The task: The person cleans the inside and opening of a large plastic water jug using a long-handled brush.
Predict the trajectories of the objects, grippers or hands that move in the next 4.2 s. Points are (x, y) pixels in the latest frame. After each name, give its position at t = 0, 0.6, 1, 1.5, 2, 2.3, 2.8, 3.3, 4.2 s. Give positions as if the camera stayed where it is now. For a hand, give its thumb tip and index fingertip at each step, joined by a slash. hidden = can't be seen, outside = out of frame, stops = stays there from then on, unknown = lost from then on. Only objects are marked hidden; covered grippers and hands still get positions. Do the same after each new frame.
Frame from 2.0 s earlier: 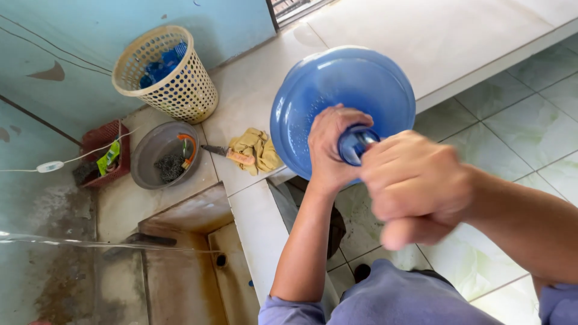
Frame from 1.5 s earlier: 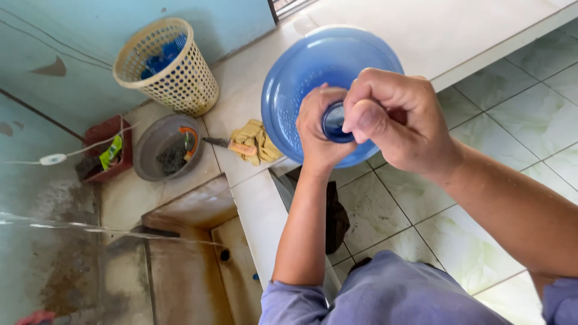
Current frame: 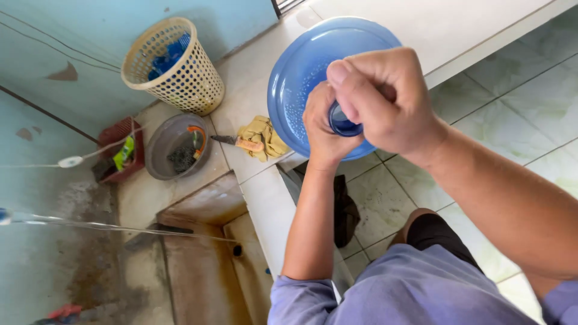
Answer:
large blue plastic water jug: (332, 83) (333, 83) (338, 82) (344, 85) (340, 86) (341, 92) (338, 85) (343, 83) (346, 81)
long brush with dark red handle: (350, 116) (350, 114) (358, 123) (358, 122) (352, 110) (351, 128) (360, 121) (363, 130) (379, 110)
left hand: (368, 118)/(349, 98) (365, 118)/(346, 98) (364, 113)/(350, 100) (369, 117)/(351, 100) (363, 121)/(348, 108) (378, 134)/(359, 108) (362, 125)/(350, 109) (365, 123)/(353, 105) (366, 114)/(355, 90)
right hand: (342, 86)/(363, 123) (331, 77)/(356, 118) (346, 119)/(365, 147) (362, 120)/(375, 147) (308, 97)/(348, 122) (357, 115)/(373, 148) (320, 120)/(352, 140) (324, 149)/(368, 146) (336, 100)/(360, 118)

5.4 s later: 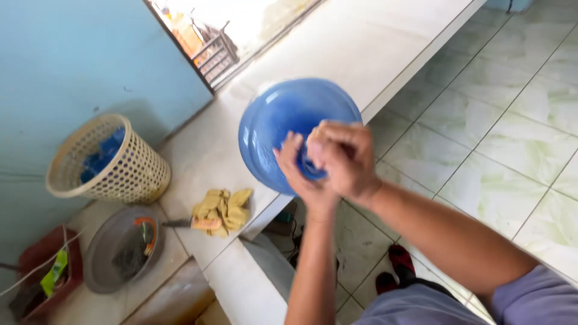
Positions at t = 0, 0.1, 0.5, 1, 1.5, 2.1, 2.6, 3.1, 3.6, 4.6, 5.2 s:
large blue plastic water jug: (299, 132) (302, 131) (318, 104) (324, 106) (330, 99) (325, 92) (320, 103) (311, 110) (314, 102) (319, 107) (315, 107)
long brush with dark red handle: (313, 161) (319, 156) (334, 124) (334, 114) (346, 113) (341, 101) (320, 113) (312, 133) (316, 121) (329, 131) (325, 131)
left hand: (336, 155)/(310, 140) (338, 139)/(311, 129) (359, 132)/(346, 111) (357, 130)/(345, 109) (364, 125)/(353, 102) (350, 115)/(344, 92) (335, 122)/(329, 102) (332, 144)/(323, 120) (345, 138)/(334, 114) (341, 142)/(338, 119) (340, 140)/(330, 117)
right hand: (312, 142)/(321, 160) (326, 139)/(333, 159) (359, 121)/(371, 142) (343, 134)/(354, 150) (351, 122)/(363, 141) (335, 75)/(355, 99) (305, 83)/(315, 100) (298, 112)/(313, 132) (329, 116)/(341, 135) (321, 120)/(336, 136) (329, 116)/(340, 135)

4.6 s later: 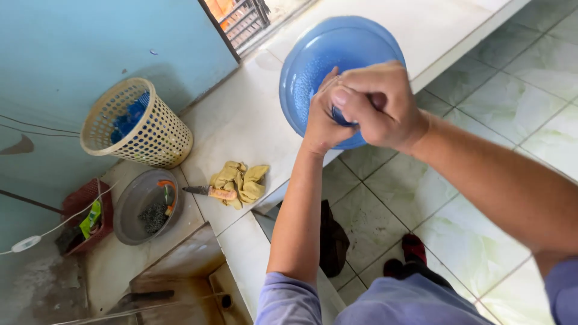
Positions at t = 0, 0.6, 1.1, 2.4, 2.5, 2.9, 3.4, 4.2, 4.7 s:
large blue plastic water jug: (341, 79) (337, 79) (338, 76) (340, 75) (341, 76) (342, 66) (350, 65) (362, 86) (362, 97)
long brush with dark red handle: (347, 108) (342, 108) (340, 101) (350, 100) (354, 102) (351, 93) (366, 92) (388, 130) (424, 145)
left hand: (362, 119)/(361, 94) (360, 118)/(352, 91) (365, 117)/(356, 91) (367, 107)/(360, 81) (371, 104)/(362, 80) (358, 100)/(355, 79) (378, 102)/(375, 79) (394, 140)/(394, 114) (415, 149)/(425, 124)
right hand: (339, 96)/(353, 114) (348, 91)/(358, 113) (349, 113)/(361, 122) (358, 81)/(365, 102) (365, 79)/(372, 101) (335, 75)/(356, 92) (373, 75)/(383, 98) (404, 124)/(408, 148) (488, 132)/(481, 142)

